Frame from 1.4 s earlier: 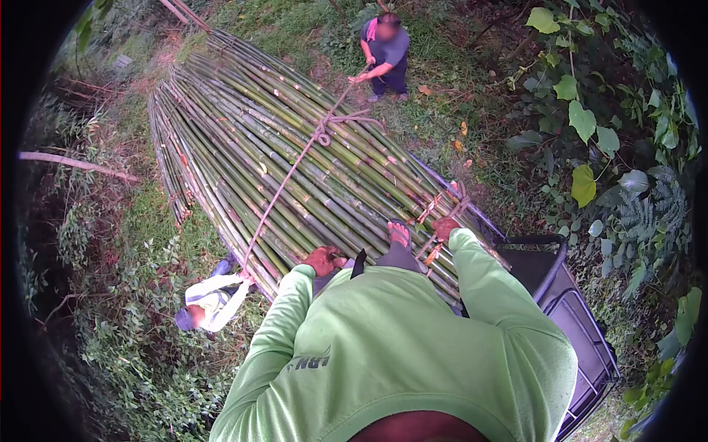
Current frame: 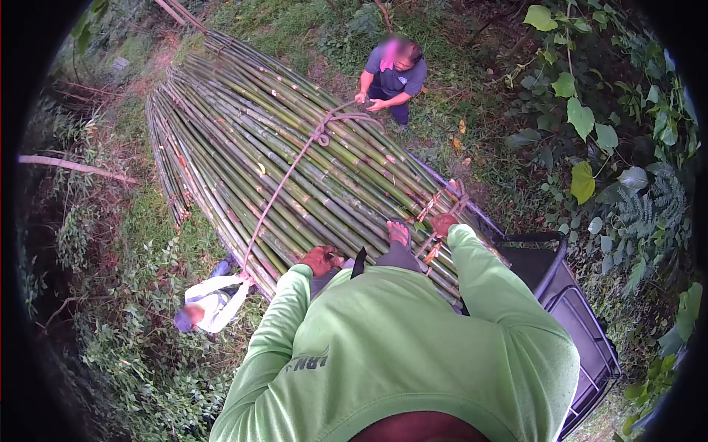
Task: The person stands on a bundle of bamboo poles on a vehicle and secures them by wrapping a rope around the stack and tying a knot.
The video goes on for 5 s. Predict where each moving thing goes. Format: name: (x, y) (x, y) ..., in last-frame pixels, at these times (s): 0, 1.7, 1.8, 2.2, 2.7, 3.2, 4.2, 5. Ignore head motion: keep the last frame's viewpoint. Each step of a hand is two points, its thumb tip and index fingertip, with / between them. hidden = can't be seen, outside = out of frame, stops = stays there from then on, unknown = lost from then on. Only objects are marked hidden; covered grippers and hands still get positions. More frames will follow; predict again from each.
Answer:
left hand: (340, 260)/(335, 252) (345, 255)/(339, 244) (337, 256)/(331, 247) (254, 295)/(250, 295) (265, 345)/(262, 345) (253, 335)/(254, 334) (280, 248)/(277, 243) (321, 227)/(316, 221)
right hand: (436, 233)/(437, 227) (444, 231)/(445, 229) (444, 238)/(444, 229) (447, 220)/(440, 214) (292, 229)/(297, 220) (273, 240)/(277, 229) (481, 270)/(495, 258) (508, 343)/(522, 352)

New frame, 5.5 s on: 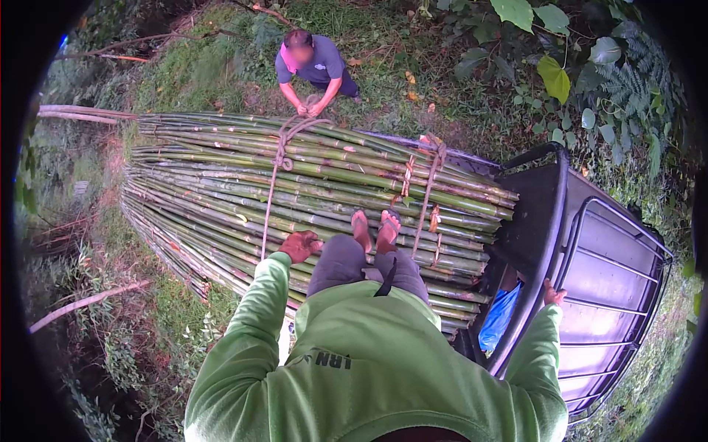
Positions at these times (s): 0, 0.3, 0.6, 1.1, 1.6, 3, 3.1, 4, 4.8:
left hand: (321, 246)/(317, 239) (324, 234)/(318, 226) (327, 233)/(322, 224) (338, 249)/(333, 237) (344, 245)/(337, 233) (351, 245)/(347, 233) stops

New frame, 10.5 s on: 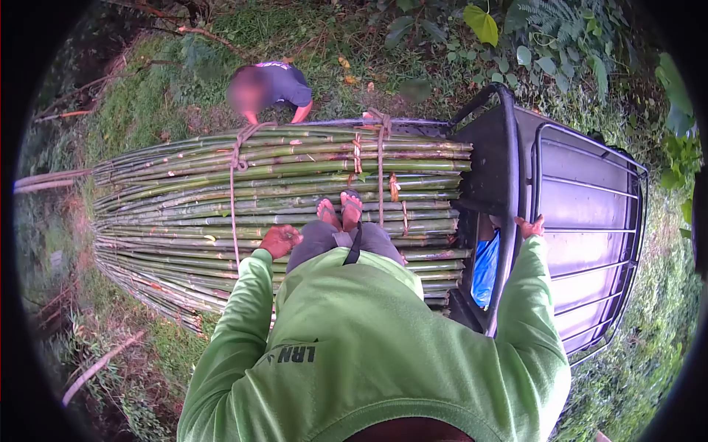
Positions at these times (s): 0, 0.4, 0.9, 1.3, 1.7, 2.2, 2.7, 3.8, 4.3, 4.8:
left hand: (302, 238)/(298, 236) (286, 233)/(282, 231) (292, 236)/(287, 231) (286, 240)/(281, 238) (287, 241)/(281, 241) (298, 232)/(291, 225) (300, 236)/(293, 229) (299, 233)/(293, 230) (295, 228)/(290, 225) (283, 230)/(278, 228)

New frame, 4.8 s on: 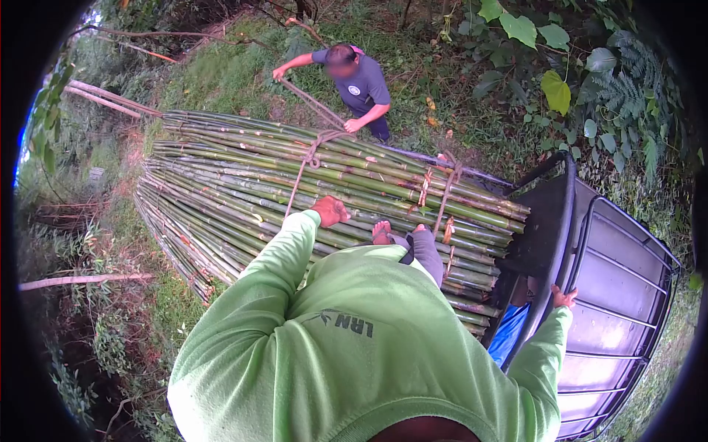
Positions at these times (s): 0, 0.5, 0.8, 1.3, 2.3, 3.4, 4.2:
left hand: (349, 218)/(344, 215) (355, 224)/(349, 221) (358, 227)/(352, 223) (359, 231)/(354, 224) (356, 235)/(351, 230) (354, 241)/(348, 237) (358, 238)/(352, 233)

